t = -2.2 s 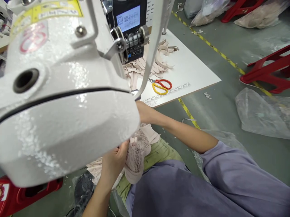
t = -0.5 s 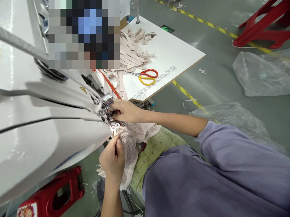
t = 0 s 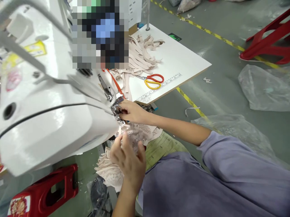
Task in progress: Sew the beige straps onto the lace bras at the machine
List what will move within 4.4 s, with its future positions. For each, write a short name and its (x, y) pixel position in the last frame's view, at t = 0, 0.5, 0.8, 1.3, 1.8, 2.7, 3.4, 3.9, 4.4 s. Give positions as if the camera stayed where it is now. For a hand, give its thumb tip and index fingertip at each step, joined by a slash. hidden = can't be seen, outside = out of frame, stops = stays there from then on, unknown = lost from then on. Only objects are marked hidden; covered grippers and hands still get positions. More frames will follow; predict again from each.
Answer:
beige lace bra: (140, 135) (140, 132) (141, 131) (140, 131) (132, 138) (133, 139) (175, 157) (166, 130) (157, 155)
beige strap: (121, 127) hidden hidden hidden (120, 124) (119, 125) (138, 123) (175, 106) (150, 140)
left hand: (136, 140)/(123, 132) (139, 141)/(129, 129) (137, 139)/(128, 128) (137, 139)/(128, 127) (116, 141)/(112, 135) (119, 138)/(114, 140) (158, 155)/(162, 153) unknown
right hand: (120, 115)/(120, 115) (119, 115)/(119, 114) (119, 113)/(116, 113) (119, 114)/(117, 113) (117, 113)/(114, 112) (118, 112)/(118, 112) (136, 121)/(139, 120) (197, 75)/(193, 82) (149, 144)/(150, 139)

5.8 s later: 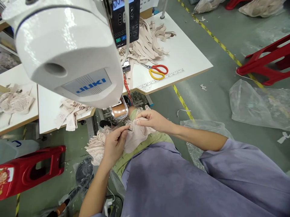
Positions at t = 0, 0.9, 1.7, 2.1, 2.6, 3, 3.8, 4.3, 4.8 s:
beige lace bra: (136, 136) (136, 132) (134, 133) (136, 132) (136, 130) (134, 131) (129, 123) (125, 123) (132, 123)
beige strap: (134, 122) (124, 134) (124, 130) (129, 123) (131, 124) (131, 124) (122, 109) (122, 109) hidden
left hand: (125, 131)/(129, 129) (121, 135)/(122, 137) (121, 130)/(123, 128) (126, 132)/(128, 130) (125, 130)/(128, 129) (126, 127)/(128, 128) (113, 121)/(120, 114) (110, 119)/(120, 114) (118, 119)/(119, 110)
right hand: (135, 124)/(135, 125) (127, 138)/(129, 143) (127, 131)/(124, 133) (131, 122)/(129, 125) (132, 127)/(131, 130) (130, 126)/(129, 128) (125, 109)/(132, 110) (126, 109)/(120, 109) (128, 109)/(119, 104)

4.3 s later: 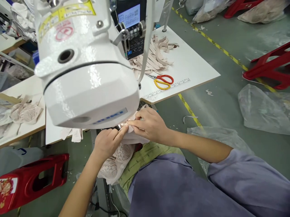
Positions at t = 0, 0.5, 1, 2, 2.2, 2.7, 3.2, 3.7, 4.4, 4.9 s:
beige lace bra: (134, 137) (141, 139) (143, 130) (141, 131) (142, 130) (138, 131) (133, 168) (143, 145) (146, 143) (154, 140)
red and yellow scissors: (162, 81) (162, 81) (162, 81) (162, 81) (162, 81) (162, 81) (162, 81) (162, 81) (162, 81) (166, 77)
beige strap: (130, 123) hidden hidden hidden hidden hidden (119, 146) (130, 141) (127, 136) (128, 137)
left hand: (117, 132)/(128, 127) (126, 133)/(127, 124) (125, 130)/(126, 126) (123, 131)/(124, 125) (125, 131)/(126, 125) (122, 132)/(120, 134) (117, 155)/(121, 158) (123, 142)/(128, 144) (127, 140)/(130, 145) (134, 139)/(133, 141)
right hand: (134, 123)/(129, 124) (136, 123)/(128, 117) (133, 115)/(127, 115) (132, 116)/(123, 113) (133, 115)/(124, 111) (135, 120)/(134, 117) (125, 164)/(117, 152) (127, 147)/(127, 147) (132, 144)/(129, 144) (165, 77)/(163, 76)

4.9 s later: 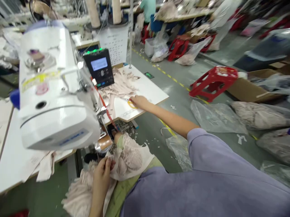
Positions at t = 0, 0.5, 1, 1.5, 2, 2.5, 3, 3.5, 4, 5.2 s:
beige lace bra: (129, 158) (123, 164) (115, 174) (113, 173) (113, 173) (116, 168) (121, 160) (121, 154) (115, 148) (114, 151)
red and yellow scissors: (132, 102) (139, 160) (125, 165) (125, 167) (124, 165) (130, 113) (128, 104) stops
beige strap: (105, 161) (105, 162) (106, 163) (104, 162) (104, 161) (102, 166) (117, 155) (109, 142) hidden hidden
left hand: (110, 161)/(112, 164) (106, 160)/(109, 159) (106, 167)/(111, 169) (103, 162)/(107, 168) (102, 163)/(105, 170) (97, 166)/(101, 162) (116, 163)/(116, 171) (106, 155)/(107, 151) (102, 150)/(102, 147) (98, 154)/(99, 151)
right hand: (132, 103)/(131, 101) (140, 169)/(135, 158) (127, 169)/(121, 162) (129, 173)/(123, 161) (126, 168)/(120, 162) (131, 116)/(131, 112) (119, 165)/(115, 163) (108, 140)/(111, 140) (101, 131)/(102, 132) unknown

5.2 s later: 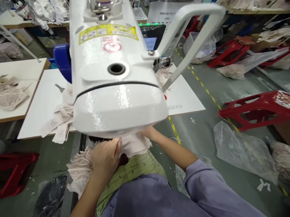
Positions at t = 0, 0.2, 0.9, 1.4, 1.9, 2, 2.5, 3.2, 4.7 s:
beige lace bra: (134, 145) (134, 145) (138, 142) (134, 151) (140, 158) (141, 156) (138, 183) (145, 167) (142, 186)
beige strap: hidden hidden hidden (134, 132) (154, 167) (154, 166) (130, 167) (151, 165) hidden
beige strap: hidden hidden hidden hidden hidden hidden hidden (149, 87) (143, 149)
left hand: (118, 141)/(117, 137) (118, 141)/(118, 139) (124, 143)/(124, 139) (116, 148)/(117, 142) (127, 161)/(129, 162) (126, 161)/(128, 161) (116, 183)/(116, 185) (139, 151)/(138, 157) (141, 163)/(139, 168)

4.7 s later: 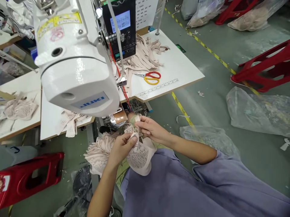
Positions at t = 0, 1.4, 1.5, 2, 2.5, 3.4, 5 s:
beige lace bra: (140, 154) (143, 140) (142, 138) (131, 137) (129, 135) (136, 135) (130, 132)
beige strap: (137, 125) (134, 128) (133, 125) (126, 113) (123, 117) (125, 120) hidden
left hand: (137, 137)/(137, 142) (134, 138)/(133, 141) (131, 136)/(130, 137) (119, 126)/(121, 122) (118, 126)/(122, 123) (125, 133)/(125, 136) (119, 121)/(121, 117)
right hand: (137, 122)/(139, 125) (133, 131)/(134, 137) (131, 127)/(133, 133) (124, 109)/(127, 110) (124, 107)/(126, 106) (124, 123)/(125, 123) (117, 104)/(122, 103)

